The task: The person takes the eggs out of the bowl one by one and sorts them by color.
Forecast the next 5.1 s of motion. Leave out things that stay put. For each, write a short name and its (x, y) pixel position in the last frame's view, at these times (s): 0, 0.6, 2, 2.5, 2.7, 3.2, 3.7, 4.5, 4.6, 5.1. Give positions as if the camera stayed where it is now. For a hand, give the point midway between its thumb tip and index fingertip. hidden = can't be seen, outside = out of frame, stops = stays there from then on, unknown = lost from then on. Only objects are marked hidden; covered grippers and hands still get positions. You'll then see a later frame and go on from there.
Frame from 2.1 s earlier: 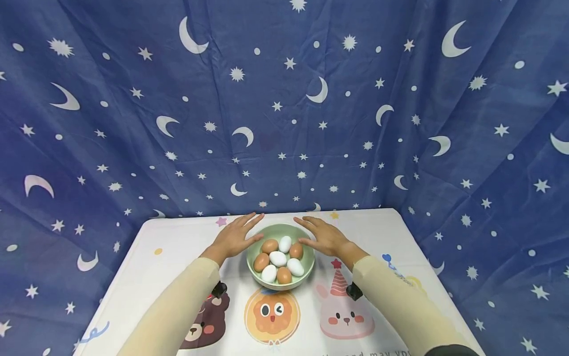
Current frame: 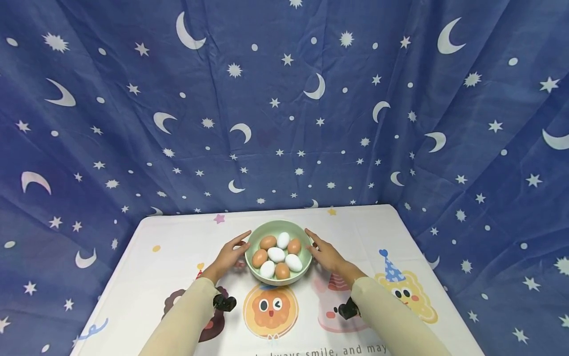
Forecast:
right hand: (306, 238) (307, 238) (291, 238) (287, 245) (286, 247) (285, 244) (286, 242) (286, 240) stops

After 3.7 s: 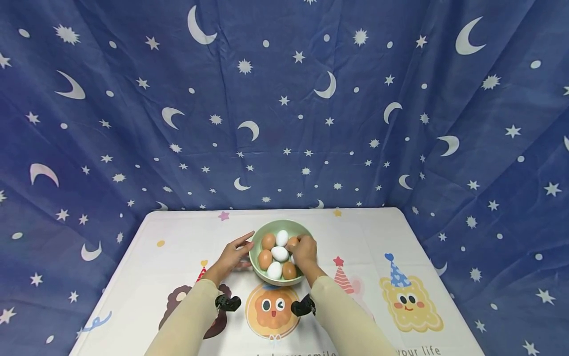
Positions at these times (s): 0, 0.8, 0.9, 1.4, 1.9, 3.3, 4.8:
brown egg: (293, 243) (291, 243) (291, 243) (292, 238) (302, 229) (329, 238) (329, 238)
right hand: (291, 242) (291, 240) (291, 239) (292, 237) (303, 229) (329, 237) (330, 238)

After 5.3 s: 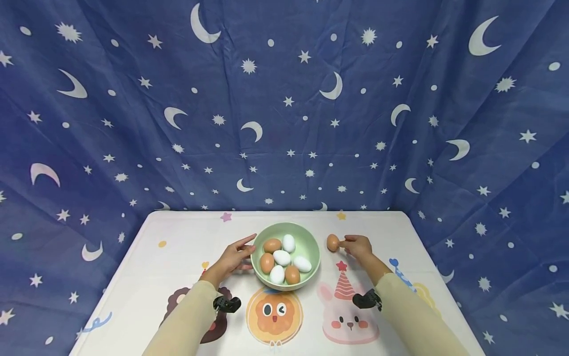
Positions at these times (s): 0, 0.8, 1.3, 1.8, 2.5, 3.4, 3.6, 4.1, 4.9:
right hand: (341, 240) (314, 246) (295, 263) (292, 266) (289, 268) (286, 273) (286, 272) (286, 269) (287, 264)

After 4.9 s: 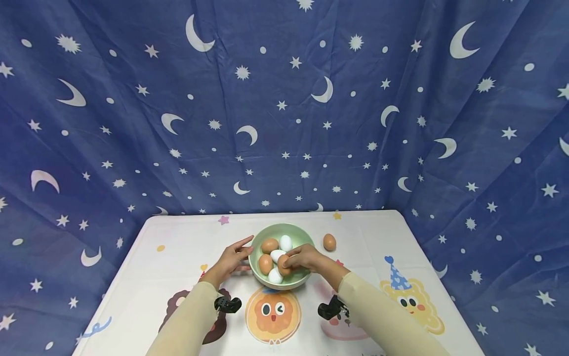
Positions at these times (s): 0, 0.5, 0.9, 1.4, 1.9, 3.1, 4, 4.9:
brown egg: (284, 265) (297, 254) (319, 241) (342, 235) (345, 239) (343, 242) hidden (341, 241)
right hand: (284, 263) (297, 251) (319, 239) (341, 234) (346, 238) (345, 238) (309, 214) (266, 238)

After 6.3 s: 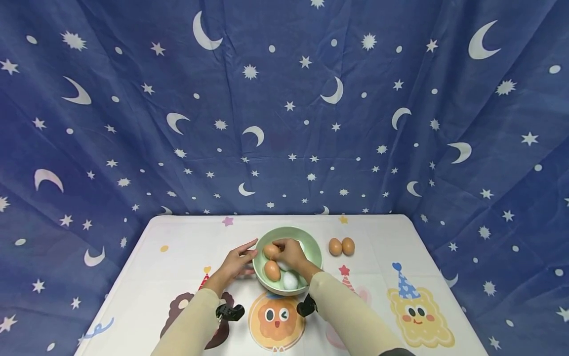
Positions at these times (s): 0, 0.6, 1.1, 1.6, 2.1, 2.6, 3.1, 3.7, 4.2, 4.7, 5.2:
brown egg: (272, 251) (273, 249) (282, 247) (303, 245) (326, 237) (353, 234) (364, 241) (362, 245) stops
right hand: (271, 250) (272, 248) (281, 246) (303, 242) (326, 235) (353, 233) (363, 242) (362, 246) (363, 247) (363, 247) (359, 231)

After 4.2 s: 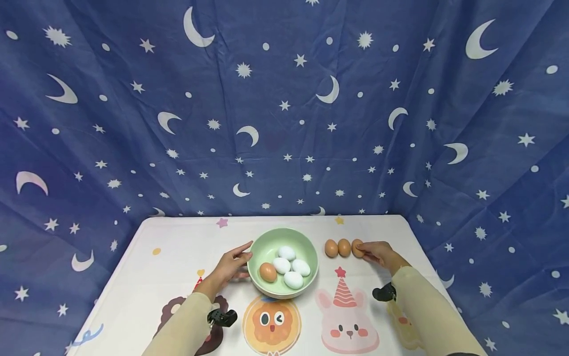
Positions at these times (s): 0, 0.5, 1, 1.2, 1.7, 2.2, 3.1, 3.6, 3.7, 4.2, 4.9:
right hand: (359, 248) (359, 248) (356, 232) (338, 226) (284, 248) (265, 262) (263, 268) stops

